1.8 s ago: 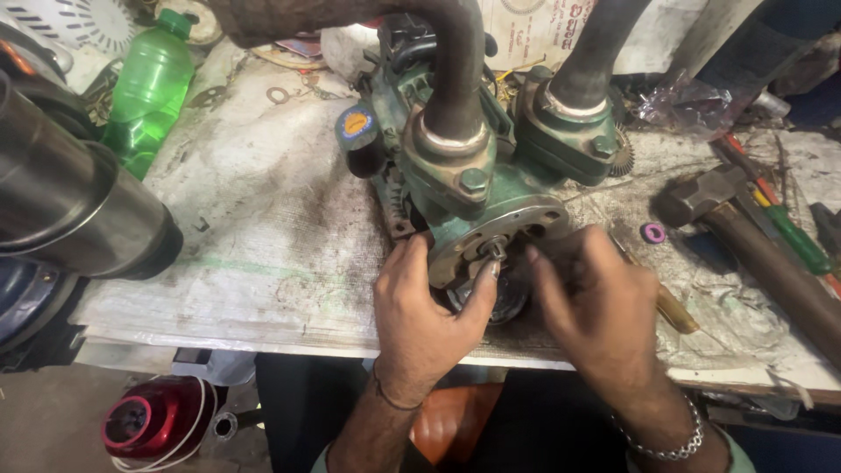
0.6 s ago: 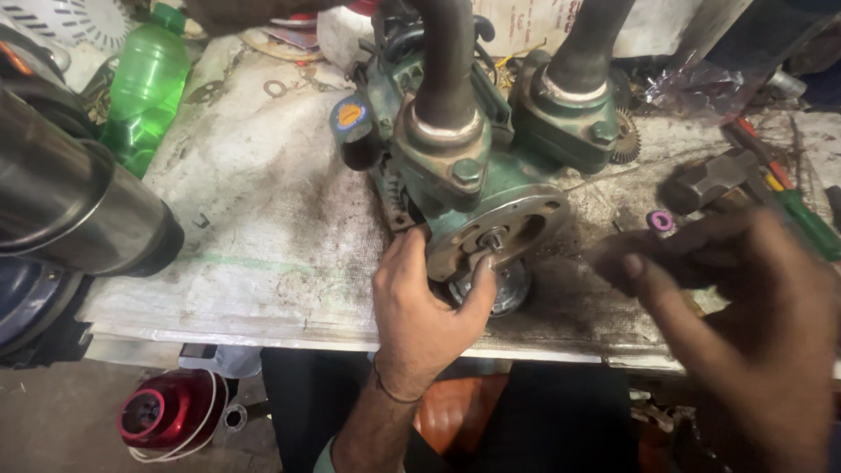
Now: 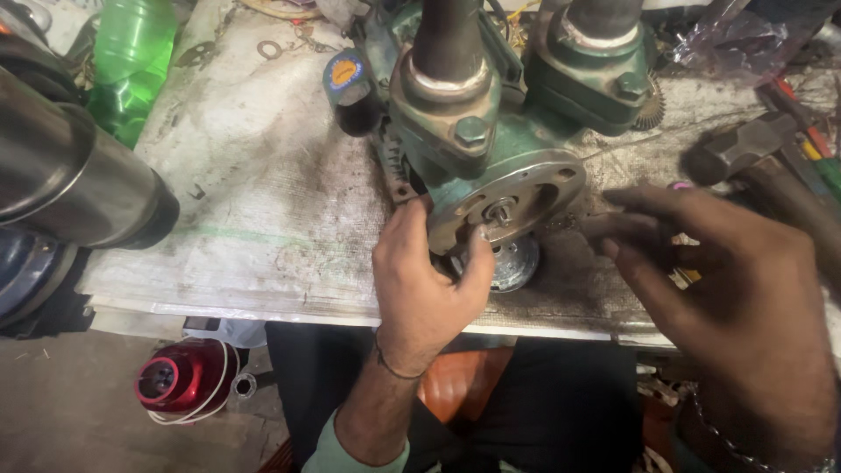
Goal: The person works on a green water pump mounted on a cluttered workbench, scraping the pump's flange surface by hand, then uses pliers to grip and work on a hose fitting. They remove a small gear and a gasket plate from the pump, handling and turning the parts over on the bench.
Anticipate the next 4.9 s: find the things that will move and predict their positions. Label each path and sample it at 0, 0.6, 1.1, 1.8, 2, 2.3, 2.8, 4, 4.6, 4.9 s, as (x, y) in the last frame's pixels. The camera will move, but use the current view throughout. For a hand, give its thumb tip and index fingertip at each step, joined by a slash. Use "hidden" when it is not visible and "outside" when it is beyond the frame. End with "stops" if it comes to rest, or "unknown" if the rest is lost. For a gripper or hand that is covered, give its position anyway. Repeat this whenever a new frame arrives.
folded piece of sandpaper: (610, 231) (568, 247) (583, 201) (569, 205) (561, 211) (574, 195) (553, 213) (585, 208) (602, 210) (602, 210)
left hand: (480, 234)/(451, 203) (440, 246)/(440, 200) (442, 235)/(441, 200) (433, 219)/(432, 196) (436, 215)/(440, 195) (442, 214)/(449, 194) (454, 218)/(458, 192) (409, 218)/(420, 203) (416, 215)/(425, 217) (436, 213)/(433, 193)
right hand: (621, 258)/(618, 202) (580, 261)/(582, 247) (598, 197)/(632, 191) (555, 209)/(591, 200) (548, 210)/(584, 202) (565, 186)/(612, 199) (600, 205)/(621, 185) (567, 241)/(574, 192) outside (818, 271)/outside

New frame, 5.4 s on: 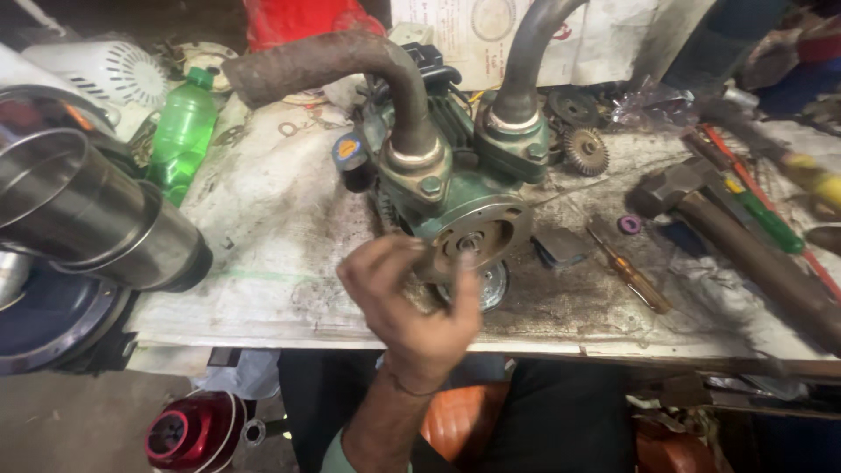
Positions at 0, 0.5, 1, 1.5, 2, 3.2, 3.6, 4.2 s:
pliers with yellow and red handles: (802, 171) (684, 188) (688, 194) (670, 220) (650, 229) (636, 247) stops
round green pump cover plate: (553, 146) hidden hidden hidden hidden hidden hidden (571, 126)
left hand: (466, 252)/(416, 239) (447, 235)/(406, 170) (412, 242)/(345, 187) (422, 222)/(343, 161) (455, 235)/(354, 181) (459, 256)/(379, 207) (457, 257)/(375, 210) (446, 259)/(363, 211)
right hand: (732, 283)/(753, 279) (653, 259)/(667, 249) (657, 264)/(669, 251) (671, 278)/(680, 264) (668, 277)/(677, 262) (517, 180)/(508, 128) (548, 208)/(534, 171) (562, 114)/(546, 109)

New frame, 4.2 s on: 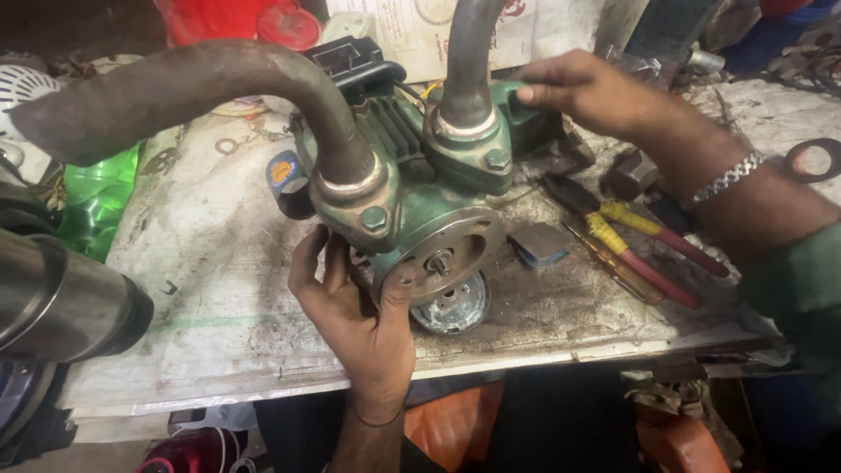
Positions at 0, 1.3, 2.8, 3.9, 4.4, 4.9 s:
pliers with yellow and red handles: (618, 226) (605, 222) (558, 270) (576, 228) (622, 204) (576, 224)
round green pump cover plate: (526, 116) (440, 115) stops
green hex bolt: (373, 218) (373, 218) (408, 227) (405, 232) (398, 233) (391, 233)
left hand: (412, 273)/(314, 230) (426, 236)/(370, 191) (457, 220)/(376, 151) (438, 259)/(323, 180) (410, 248)/(410, 206) (407, 247)/(388, 199)
right hand: (521, 96)/(504, 91) (617, 247)/(627, 230) (653, 400)/(608, 337) (711, 296)/(631, 258) (657, 262)/(653, 232) (573, 250)/(586, 216)

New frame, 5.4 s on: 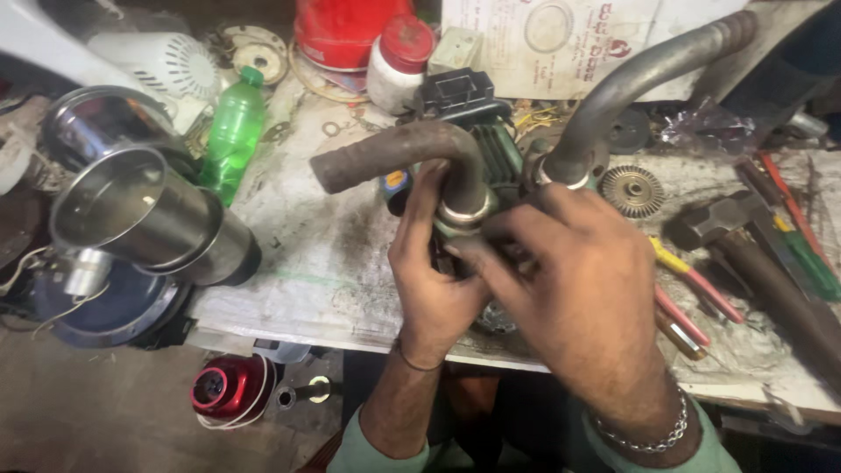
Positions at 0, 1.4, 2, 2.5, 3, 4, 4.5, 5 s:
pliers with yellow and red handles: (670, 269) (670, 269) (643, 257) (644, 252) (765, 280) (620, 283) (616, 267) (625, 225)
green hex bolt: hidden hidden (477, 243) (477, 243) (477, 243) (500, 241) (485, 239) (486, 233)
left hand: (508, 243)/(437, 165) (519, 231)/(464, 170) (484, 264)/(408, 226) (487, 258)/(418, 217) (502, 247)/(433, 211) (495, 249)/(448, 211) (493, 250)/(443, 210) (502, 250)/(445, 204)
right hand: (466, 256)/(500, 236) (490, 232)/(516, 221) (640, 297)/(659, 266) (653, 292)/(671, 261) (730, 347)/(727, 308) (702, 395)/(663, 311) (688, 346)/(661, 299) (694, 289)/(662, 245)

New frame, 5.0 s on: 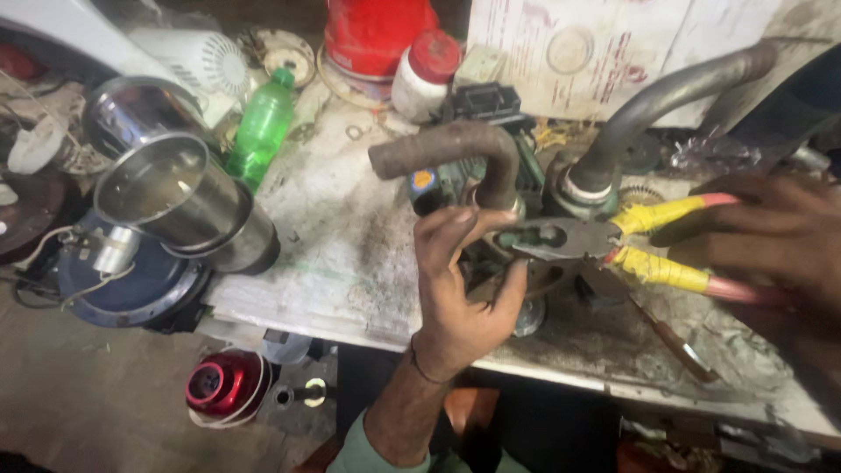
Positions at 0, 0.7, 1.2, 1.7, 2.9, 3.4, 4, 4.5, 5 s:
pliers with yellow and red handles: (637, 243) (632, 246) (711, 298) (677, 283) (689, 293) stops
left hand: (516, 259)/(470, 209) (505, 265)/(459, 208) (511, 251)/(512, 180) (502, 261)/(493, 176) (466, 239)/(458, 212) (507, 278)/(482, 231) (501, 287)/(480, 232) (498, 290)/(480, 233) (485, 291)/(471, 234)
right hand: (700, 310)/(671, 265) (728, 311)/(684, 272) (718, 345)/(717, 311) (682, 333)/(696, 295) (499, 252)/(503, 227) (516, 260)/(522, 221) (508, 254)/(516, 222) (511, 254)/(528, 211) (501, 254)/(544, 182)

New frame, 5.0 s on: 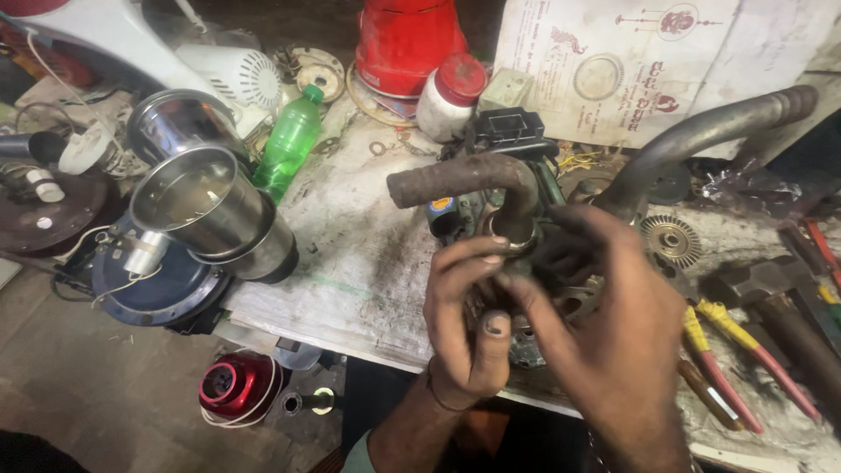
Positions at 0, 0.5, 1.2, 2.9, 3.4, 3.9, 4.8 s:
pliers with yellow and red handles: (712, 335) (712, 335) (712, 335) outside (609, 58) (578, 67) (520, 82)
left hand: (500, 316)/(489, 257) (491, 311)/(476, 251) (483, 292)/(478, 255) (529, 288)/(474, 183) (478, 164)/(465, 95) (474, 149)/(486, 118) (460, 178)/(472, 169)
right hand: (518, 279)/(565, 210) (506, 282)/(544, 212) (505, 280)/(533, 240) (726, 356)/(729, 332) (652, 60)/(631, 42) unknown

